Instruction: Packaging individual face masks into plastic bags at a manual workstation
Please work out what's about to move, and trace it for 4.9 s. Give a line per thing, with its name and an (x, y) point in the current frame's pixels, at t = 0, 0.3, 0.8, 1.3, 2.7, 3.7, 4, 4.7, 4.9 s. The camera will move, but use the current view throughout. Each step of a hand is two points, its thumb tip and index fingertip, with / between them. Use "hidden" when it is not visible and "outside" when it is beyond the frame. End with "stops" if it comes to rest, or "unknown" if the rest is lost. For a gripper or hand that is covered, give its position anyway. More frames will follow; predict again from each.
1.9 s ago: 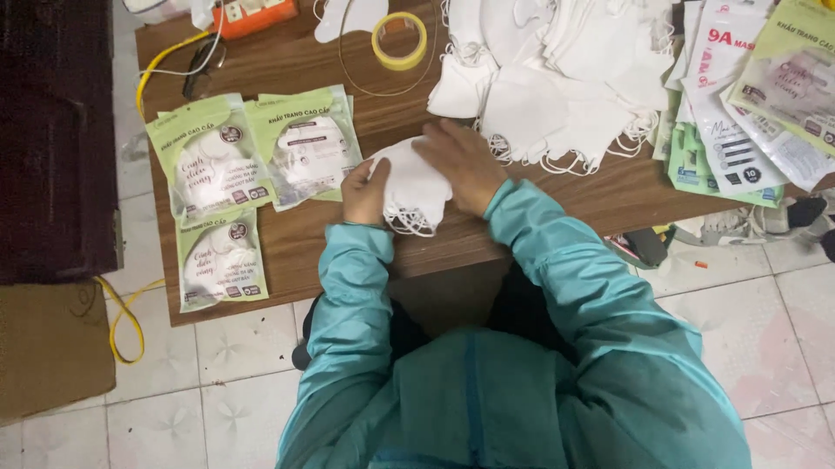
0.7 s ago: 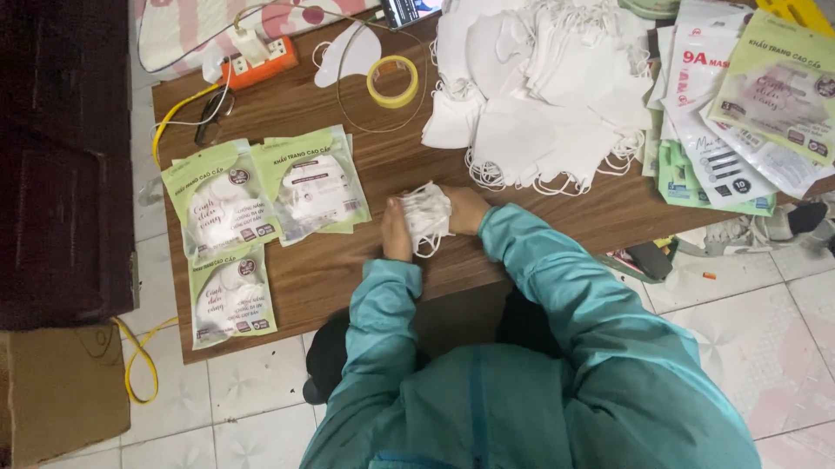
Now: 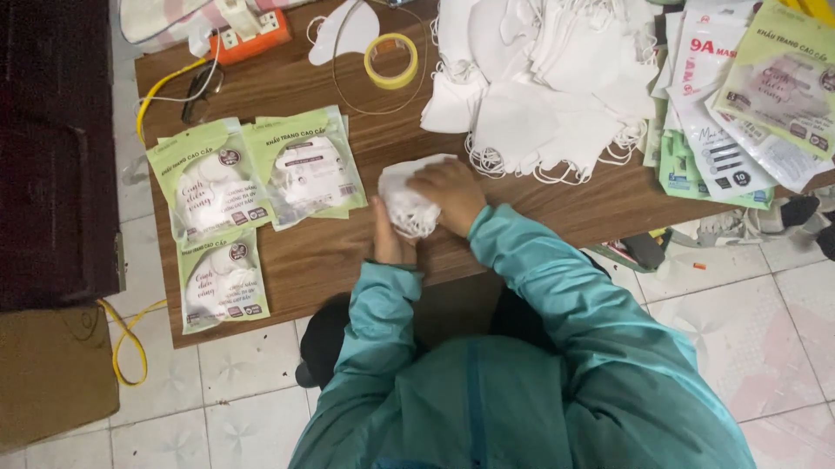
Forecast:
stack of white face masks: (411, 195) (388, 195) (414, 187) (403, 193) (403, 206) stops
left hand: (369, 182)/(392, 183) (388, 195)/(353, 189) (406, 182)/(389, 156) (370, 167)/(371, 169) (359, 174)/(366, 172) (362, 168)/(380, 173) stops
right hand: (418, 206)/(406, 181) (425, 203)/(398, 187) (420, 185)/(430, 134) (411, 195)/(410, 174) (415, 184)/(404, 164) (411, 194)/(404, 174) (420, 180)/(408, 159) (411, 192)/(404, 160) (412, 190)/(402, 163)

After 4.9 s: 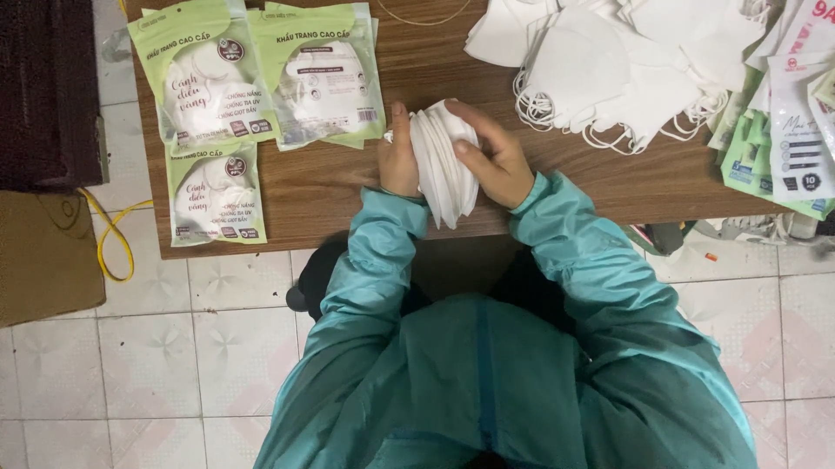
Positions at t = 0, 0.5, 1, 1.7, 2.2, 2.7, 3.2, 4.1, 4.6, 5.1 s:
stack of white face masks: (444, 160) (445, 161) (446, 162) (446, 163) (448, 164) (446, 161) (450, 160) (507, 82) (456, 127) (457, 142)
left hand: (402, 102)/(420, 111) (402, 101)/(419, 110) (399, 104)/(417, 113) (403, 107)/(423, 114) (402, 107)/(425, 120) (405, 103)/(425, 115) (416, 102)/(421, 112) (422, 118)/(400, 105) (472, 148)/(454, 126) (481, 165)/(453, 131)
right hand: (456, 143)/(450, 106) (463, 135)/(452, 110) (462, 135)/(452, 107) (462, 133)/(450, 108) (460, 134)/(451, 109) (457, 143)/(447, 110) (454, 162)/(450, 110) (522, 110)/(548, 36) (471, 152)/(498, 85) (469, 163)/(472, 111)

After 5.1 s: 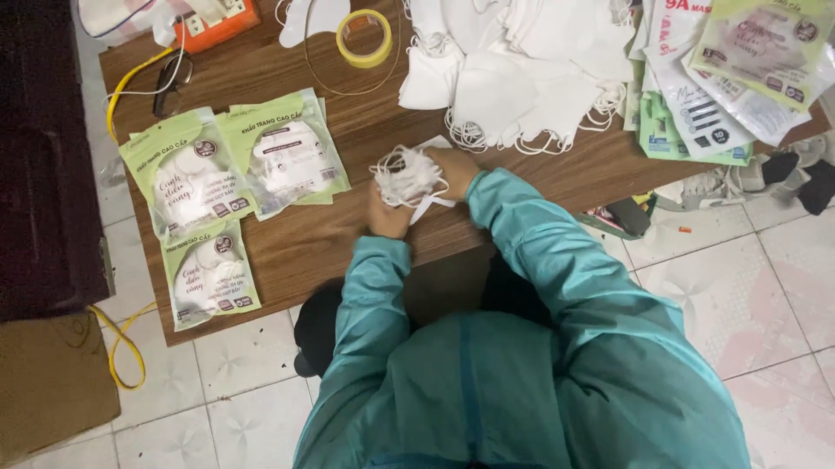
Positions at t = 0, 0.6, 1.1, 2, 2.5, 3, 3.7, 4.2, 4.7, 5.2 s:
stack of white face masks: (407, 177) (380, 178) (397, 192) (405, 209) (365, 194) (381, 195) (439, 152) (458, 122) (466, 120) (450, 212)
green plastic mask bag: (759, 43) (759, 43) (759, 43) (759, 29) (510, 140) (428, 210) (390, 199) (396, 199) (382, 192) (381, 189)
white folded face mask: (438, 172) (432, 170) (483, 71) (499, 84) stops
left hand: (431, 191)/(400, 169) (389, 187)/(363, 181) (404, 203)/(381, 194) (409, 219)/(387, 208) (372, 208)/(346, 198) (382, 208)/(363, 199) (404, 202)/(399, 192) (430, 249)/(431, 215) (406, 198)/(412, 206) (428, 199)/(422, 193)
right hand: (423, 193)/(414, 150) (440, 177)/(439, 157) (500, 79)/(523, 31) (710, 84)/(719, 76) (499, 104)/(496, 71) (413, 116)/(396, 133) (432, 147)/(459, 120) (465, 117)/(471, 94) (482, 110)/(469, 106) (445, 212)/(437, 194)

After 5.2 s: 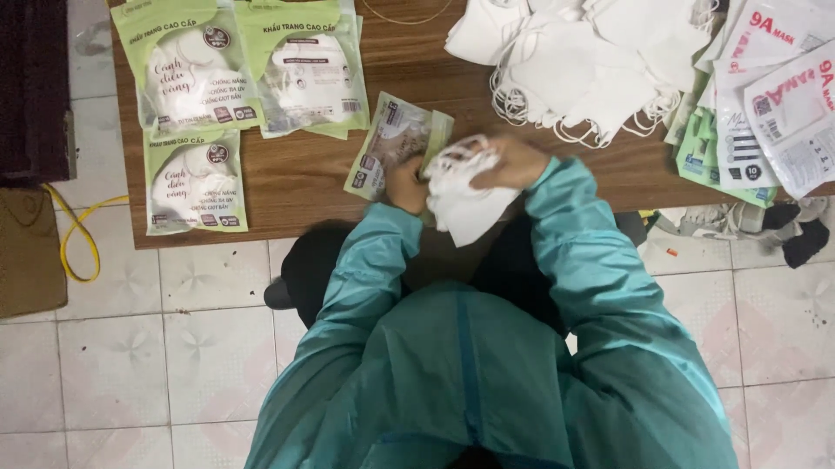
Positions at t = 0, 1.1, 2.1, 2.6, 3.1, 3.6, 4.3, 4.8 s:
stack of white face masks: (467, 191) (465, 221) (466, 191) (439, 167) (411, 202) (218, 230) (194, 181) (173, 185)
green plastic mask bag: (395, 147) (422, 141) (409, 153) (450, 164) (432, 192) (226, 209) (197, 175) (174, 178)
left hand: (443, 170)/(437, 162) (396, 157)/(403, 140) (442, 167)/(449, 154) (505, 199)/(516, 185) (391, 202)/(365, 160) (191, 257)/(196, 251) (175, 196)/(162, 228) (153, 209)/(127, 252)
right hand: (462, 190)/(458, 169) (467, 212)/(451, 200) (451, 173)/(462, 162) (467, 160)/(466, 147) (421, 165)/(415, 150) (403, 154)/(395, 140) (403, 160)/(399, 152) (431, 123)/(425, 113)

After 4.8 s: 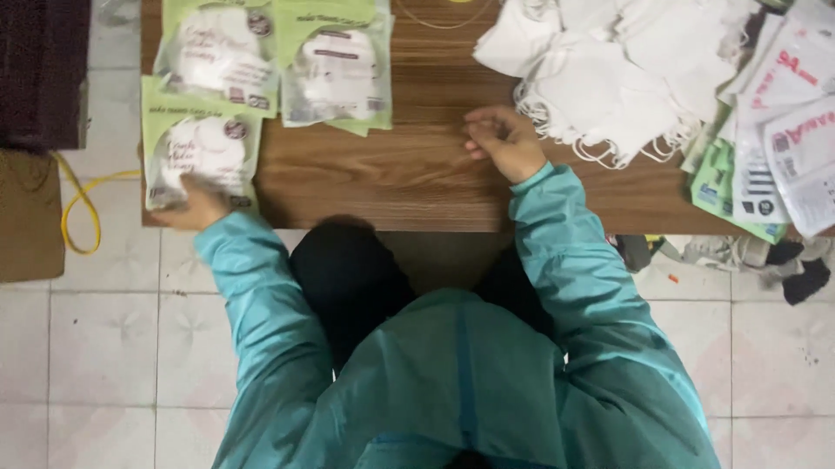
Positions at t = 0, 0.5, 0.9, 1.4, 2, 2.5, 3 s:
stack of white face masks: (200, 152) (224, 137) stops
green plastic mask bag: (201, 146) (222, 132) stops
white folded face mask: (571, 81) (594, 78) (575, 80) (476, 154) (472, 128) stops
white folded face mask: hidden hidden hidden (589, 80) (574, 83) (567, 89) (563, 90)
left hand: (178, 174)/(144, 213) (355, 75)/(308, 45) (465, 112)/(463, 93) (469, 114)/(476, 112) (453, 108)/(462, 95) stops
right hand: (473, 128)/(468, 117) (600, 91)/(658, 67) (595, 72)/(611, 46) (480, 130)/(481, 114) (565, 94)/(583, 68) (565, 96)/(585, 60) (557, 99)/(584, 72)

